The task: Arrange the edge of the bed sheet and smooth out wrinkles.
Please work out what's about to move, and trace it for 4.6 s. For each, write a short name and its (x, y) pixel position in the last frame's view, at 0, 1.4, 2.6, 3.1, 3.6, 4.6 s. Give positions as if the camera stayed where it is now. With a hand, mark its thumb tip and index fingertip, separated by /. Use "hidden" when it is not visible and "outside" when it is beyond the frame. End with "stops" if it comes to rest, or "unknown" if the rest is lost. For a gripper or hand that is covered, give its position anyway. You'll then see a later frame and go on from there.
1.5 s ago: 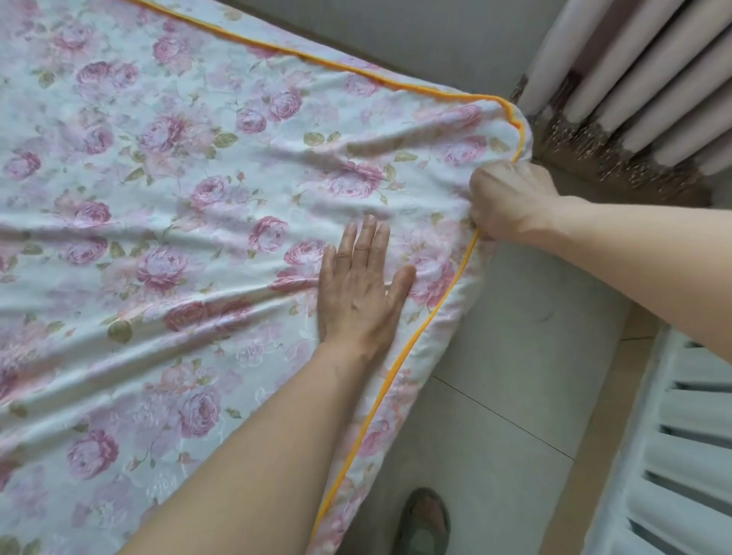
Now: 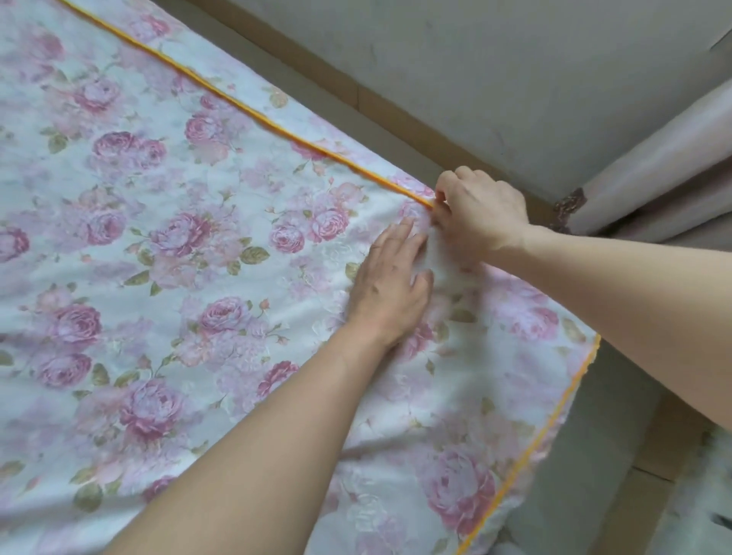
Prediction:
pink floral bed sheet with orange piping: (229, 286) (160, 358) (161, 366) (141, 340) (133, 270) (106, 164)
left hand: (423, 265)/(421, 224) (107, 322)/(97, 304) (172, 252)/(131, 246) (159, 251)/(102, 277) (171, 185)/(127, 205) (178, 67)/(132, 83)
right hand: (438, 197)/(444, 193) (211, 361)/(175, 348) (183, 169)/(177, 164) (160, 157)/(184, 151) (141, 97)/(161, 76) (202, 39)/(195, 35)

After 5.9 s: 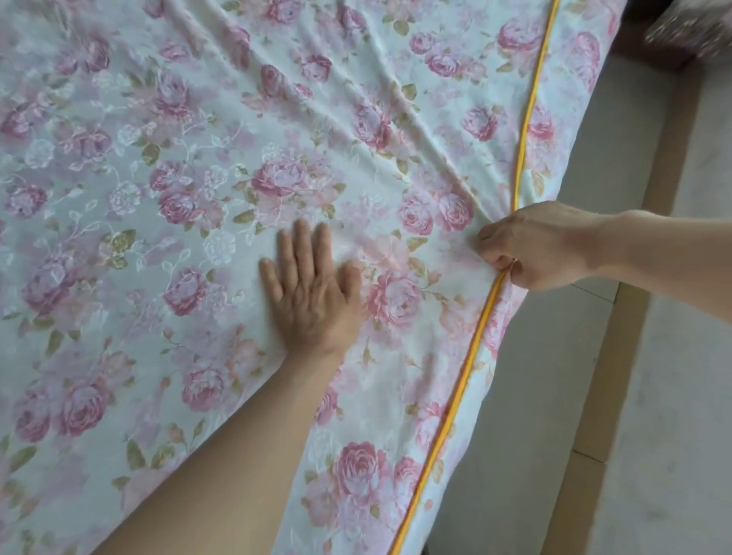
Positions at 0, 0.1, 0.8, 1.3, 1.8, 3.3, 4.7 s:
pink floral bed sheet with orange piping: (257, 252) (268, 250) (284, 219) (296, 199) (306, 193) (322, 148) (355, 118)
left hand: (346, 259)/(315, 220) (383, 244)/(357, 202) (447, 209)/(425, 169) (433, 136)/(399, 107) (497, 115)/(472, 86) (519, 46)/(484, 21) outside
right hand: (519, 262)/(516, 265) (519, 246)/(513, 257) (553, 158)/(543, 156) (558, 140)/(547, 143) (548, 66)/(535, 64) (625, 26)/(610, 29) outside

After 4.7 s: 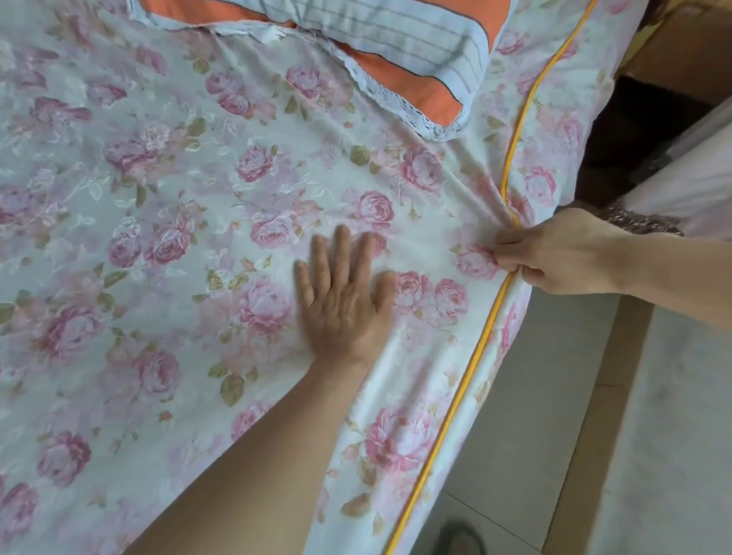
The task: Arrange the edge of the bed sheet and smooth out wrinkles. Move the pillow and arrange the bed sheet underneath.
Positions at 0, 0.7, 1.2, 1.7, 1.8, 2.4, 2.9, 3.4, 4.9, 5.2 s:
pink floral bed sheet with orange piping: (257, 275) (281, 238) (304, 208) (186, 74) stops
orange and white striped pillow: (366, 29) (366, 29) (366, 29) (366, 29) outside (356, 13) (356, 42) (373, 28) (160, 276) (116, 305)
left hand: (386, 270)/(362, 228) (468, 206)/(454, 168) (524, 169)/(501, 124) (496, 129)/(492, 118) (501, 82)/(494, 101) outside unknown
right hand: (535, 269)/(514, 265) (547, 152)/(539, 150) (543, 142)/(521, 133) (532, 85)/(505, 73) (534, 39)/(510, 31) outside outside outside (117, 106)/(166, 144) (256, 57)/(260, 39)

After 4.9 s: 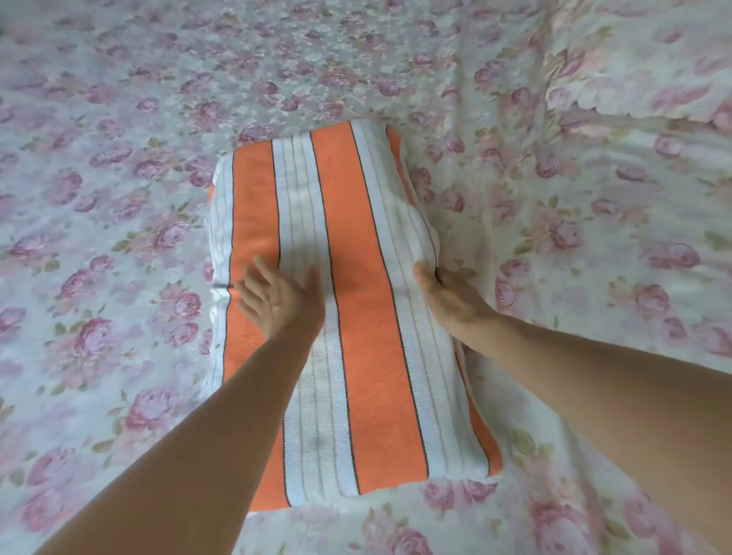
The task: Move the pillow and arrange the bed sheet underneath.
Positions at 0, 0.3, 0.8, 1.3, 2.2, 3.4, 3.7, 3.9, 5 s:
pink floral bed sheet with orange piping: (480, 229) (480, 229) (567, 313) (604, 306) (657, 321) (731, 358) outside outside outside
orange and white striped pillow: (343, 309) (312, 297) stops
left hand: (307, 265)/(253, 258) (540, 291)/(519, 268) (543, 329)/(521, 334) (670, 374)/(613, 352) outside/(722, 394) outside outside outside outside
right hand: (421, 263)/(422, 289) (550, 294)/(573, 281) (629, 322)/(629, 327) (676, 318)/(714, 305) outside outside outside outside outside

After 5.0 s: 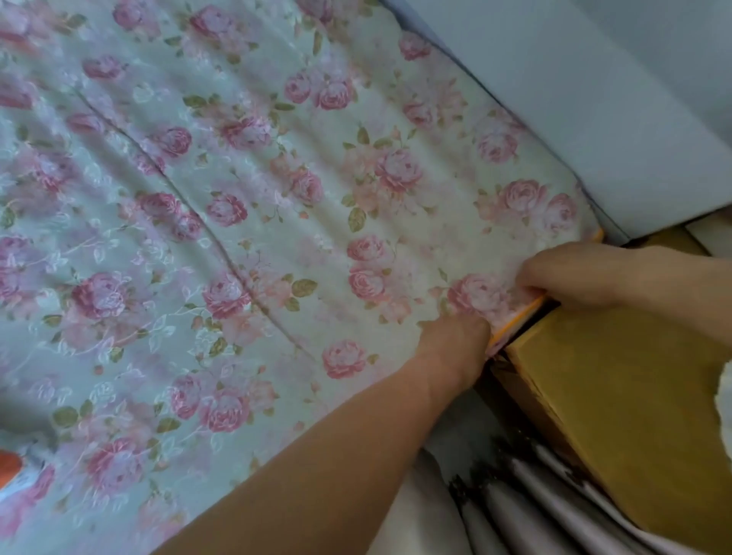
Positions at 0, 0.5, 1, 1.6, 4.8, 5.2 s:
pink floral bed sheet with orange piping: (252, 240) (259, 203) (274, 182) (277, 169) (221, 108) (228, 107)
left hand: (472, 346)/(469, 341) (469, 230)/(474, 193) (477, 209)/(489, 163) (447, 157)/(454, 121) (267, 13)/outside (275, 19)/outside
right hand: (542, 291)/(538, 297) (529, 174)/(532, 143) (531, 177)/(541, 129) (494, 194)/(492, 197) outside (297, 6)/outside

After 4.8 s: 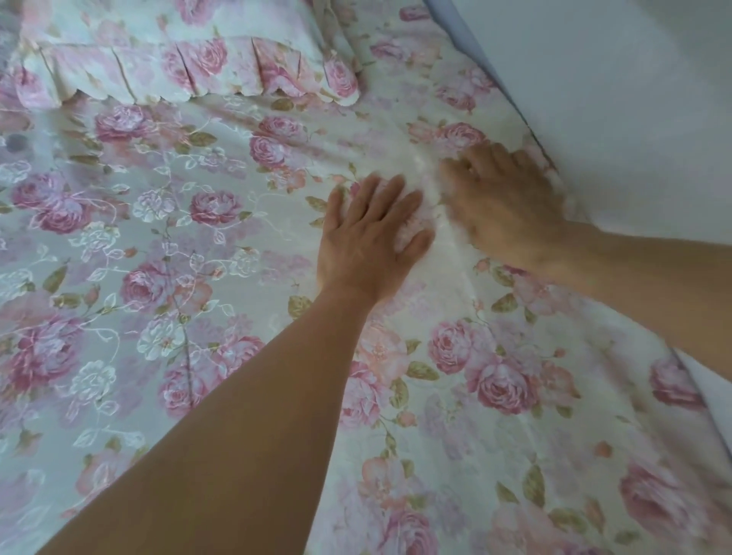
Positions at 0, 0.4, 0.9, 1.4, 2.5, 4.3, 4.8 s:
pink floral bed sheet with orange piping: (309, 298) (334, 326) (326, 414) outside hidden hidden hidden
left hand: (424, 227)/(414, 183) (435, 244)/(429, 200) (484, 348)/(470, 287) (454, 378)/(433, 309) (71, 519)/(57, 445) unknown
right hand: (479, 206)/(465, 169) (470, 235)/(505, 189) (506, 235)/(526, 201) (545, 385)/(566, 326) (256, 454)/(287, 372) outside outside/(27, 398)

